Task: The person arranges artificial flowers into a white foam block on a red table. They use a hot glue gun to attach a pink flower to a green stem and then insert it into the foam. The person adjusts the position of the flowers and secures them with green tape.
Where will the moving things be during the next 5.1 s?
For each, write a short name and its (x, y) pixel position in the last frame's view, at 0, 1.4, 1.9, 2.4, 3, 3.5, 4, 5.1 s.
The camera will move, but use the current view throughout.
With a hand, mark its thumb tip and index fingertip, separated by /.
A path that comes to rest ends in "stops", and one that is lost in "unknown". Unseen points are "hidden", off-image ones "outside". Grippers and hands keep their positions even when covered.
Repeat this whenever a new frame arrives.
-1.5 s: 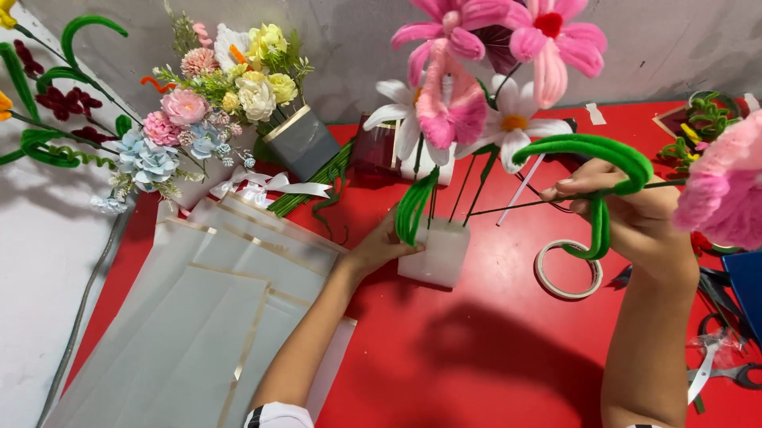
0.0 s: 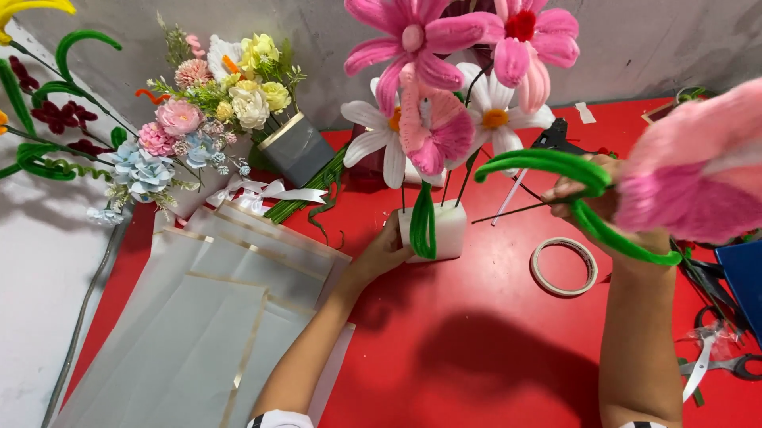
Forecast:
pink pipe-cleaner anthurium with green leaves: (685, 176) (634, 199) (517, 148) (527, 134) (512, 157) (512, 148) (612, 250) (665, 190)
right hand: (583, 194)/(566, 191) (599, 252)/(584, 237) (521, 222)/(523, 215) (513, 219)/(512, 220) (519, 256)/(519, 257) (503, 236)/(501, 231) (622, 224)/(614, 232) (551, 213)/(549, 197)

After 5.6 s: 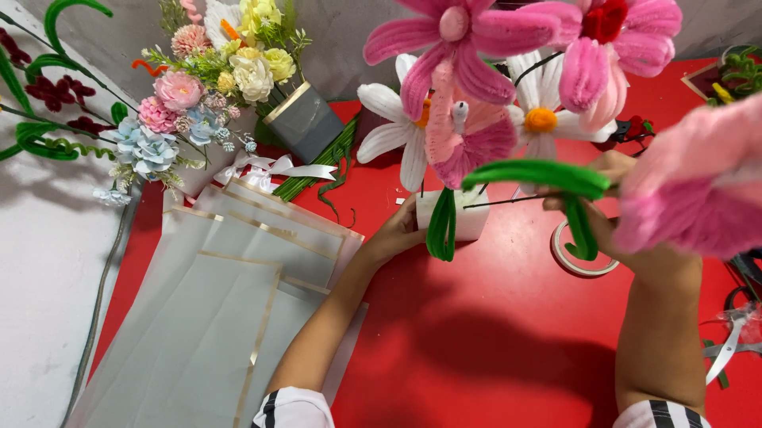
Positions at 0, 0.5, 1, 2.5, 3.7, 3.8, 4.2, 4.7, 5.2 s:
pink pipe-cleaner anthurium with green leaves: (691, 188) (682, 118) (693, 95) (651, 70) (643, 90) (648, 98) (624, 94) (596, 50) (641, 126)
right hand: (575, 201)/(569, 175) (552, 174)/(550, 163) (550, 165)/(565, 147) (529, 155)/(550, 149) (531, 171)/(536, 169) (536, 168)/(539, 166) (543, 174)/(531, 162) (529, 154)/(529, 148) (514, 197)/(492, 190)

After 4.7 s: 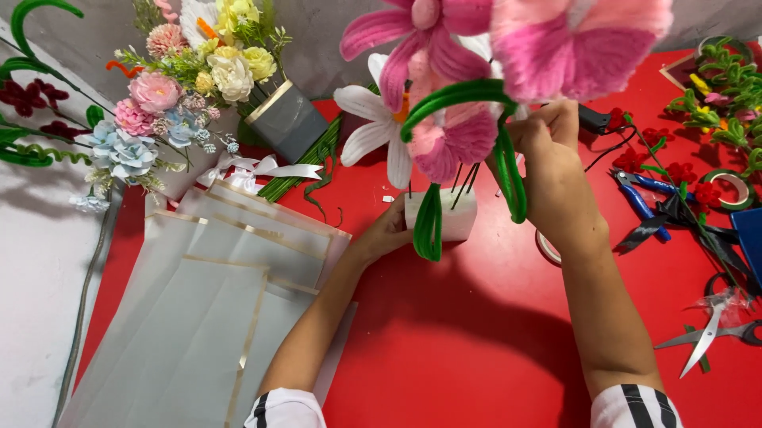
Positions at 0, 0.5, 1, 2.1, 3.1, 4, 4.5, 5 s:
pink pipe-cleaner anthurium with green leaves: (574, 42) (619, 117) (547, 53) (530, 50) (526, 43) (537, 55) (525, 54) (532, 81)
white foam block holding flowers: (442, 214) (441, 211) (426, 200) stops
left hand: (426, 232)/(429, 196) (425, 227)/(426, 190) (417, 221)/(409, 179) (413, 218)/(401, 176) (428, 214)/(428, 174) (433, 211)/(426, 172) (436, 201)/(428, 181) (431, 196)/(426, 173)
right hand: (511, 147)/(511, 142) (498, 191)/(475, 185) (440, 177)/(441, 181) (428, 175)/(451, 193) (444, 178)/(451, 170) (445, 177)/(443, 188) (442, 181)/(440, 190) (446, 187)/(444, 189)

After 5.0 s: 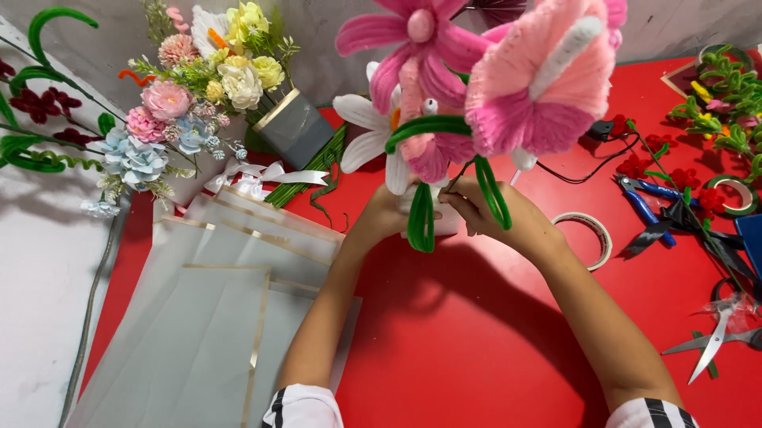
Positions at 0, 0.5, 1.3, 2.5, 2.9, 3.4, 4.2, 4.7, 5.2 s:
pink pipe-cleaner anthurium with green leaves: (536, 93) (562, 64) (536, 111) (530, 126) (537, 122) (540, 120) (482, 124) (497, 148) (496, 153)
white foam block holding flowers: (431, 212) (436, 217) (433, 216) (444, 228) stops
left hand: (437, 204)/(431, 182) (439, 227)/(435, 183) (436, 233)/(427, 191) (379, 242)/(370, 237) (432, 183)/(443, 148) (434, 207)/(430, 194) (436, 213)/(436, 175) (433, 220)/(446, 193) (432, 222)/(447, 196)
right hand: (451, 195)/(449, 198) (450, 184)/(461, 206) (451, 205)/(457, 195) (468, 205)/(458, 204) (463, 207)/(464, 209) (494, 212)/(477, 212) (451, 209)/(453, 213) (463, 205)/(468, 213) (469, 205)/(475, 213)

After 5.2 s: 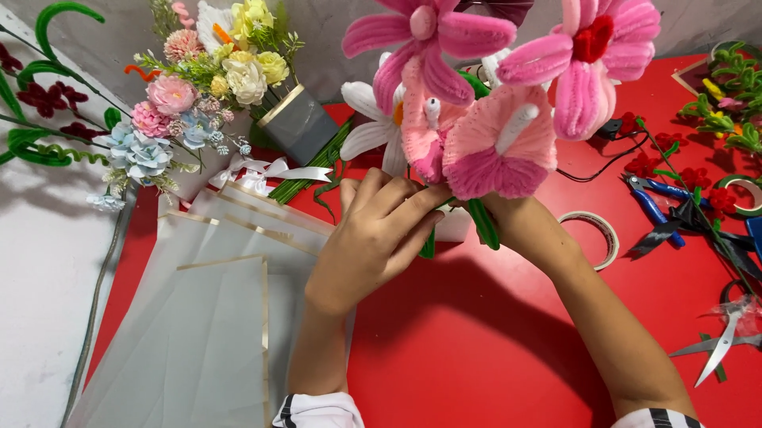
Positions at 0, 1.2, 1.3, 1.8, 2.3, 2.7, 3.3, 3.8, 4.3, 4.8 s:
pink pipe-cleaner anthurium with green leaves: (500, 147) (497, 168) (514, 164) (516, 168) (511, 150) (517, 136) (513, 143) (511, 150) stops
left hand: (433, 215)/(448, 188) (400, 197)/(417, 177) (404, 202)/(418, 181) (409, 197)/(425, 180) (413, 194)/(435, 170) (406, 191)/(423, 164) (416, 99)/(400, 65) (421, 64)/(412, 73) (446, 77)/(412, 89) (360, 78)/(340, 2)
right hand: (472, 199)/(479, 208) (478, 190)/(477, 195) (480, 191)/(479, 194) (573, 215)/(579, 183) (522, 194)/(512, 150) (516, 185)/(514, 133) (526, 186)/(509, 149) (525, 188)/(508, 155) (527, 191)/(511, 160) (533, 193)/(517, 163)

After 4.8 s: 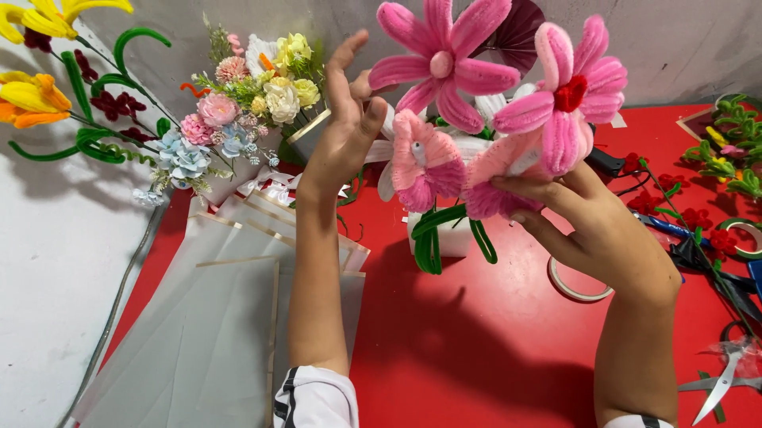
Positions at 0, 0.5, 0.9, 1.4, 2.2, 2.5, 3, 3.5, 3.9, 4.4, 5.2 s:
white foam block holding flowers: (442, 232) (442, 232) (442, 232) (442, 232) (442, 232) (439, 229) (437, 229) (434, 224) (433, 226) (430, 230) (425, 228)
left hand: (377, 102)/(367, 43) (419, 78)/(439, 26) (470, 92)/(462, 1) (504, 89)/(517, 26) (420, 258)/(416, 217) (427, 249)/(426, 216) (429, 248)/(428, 221) (431, 253)/(424, 209) (432, 245)/(430, 222) stops
right hand: (524, 211)/(509, 184) (524, 212)/(506, 183) (519, 213)/(504, 190) (517, 214)/(500, 189) (523, 202)/(497, 176) (532, 201)/(507, 179) (645, 172)/(640, 152) outside (563, 92)/(517, 5) (605, 225)/(621, 201) (438, 303)/(412, 240)

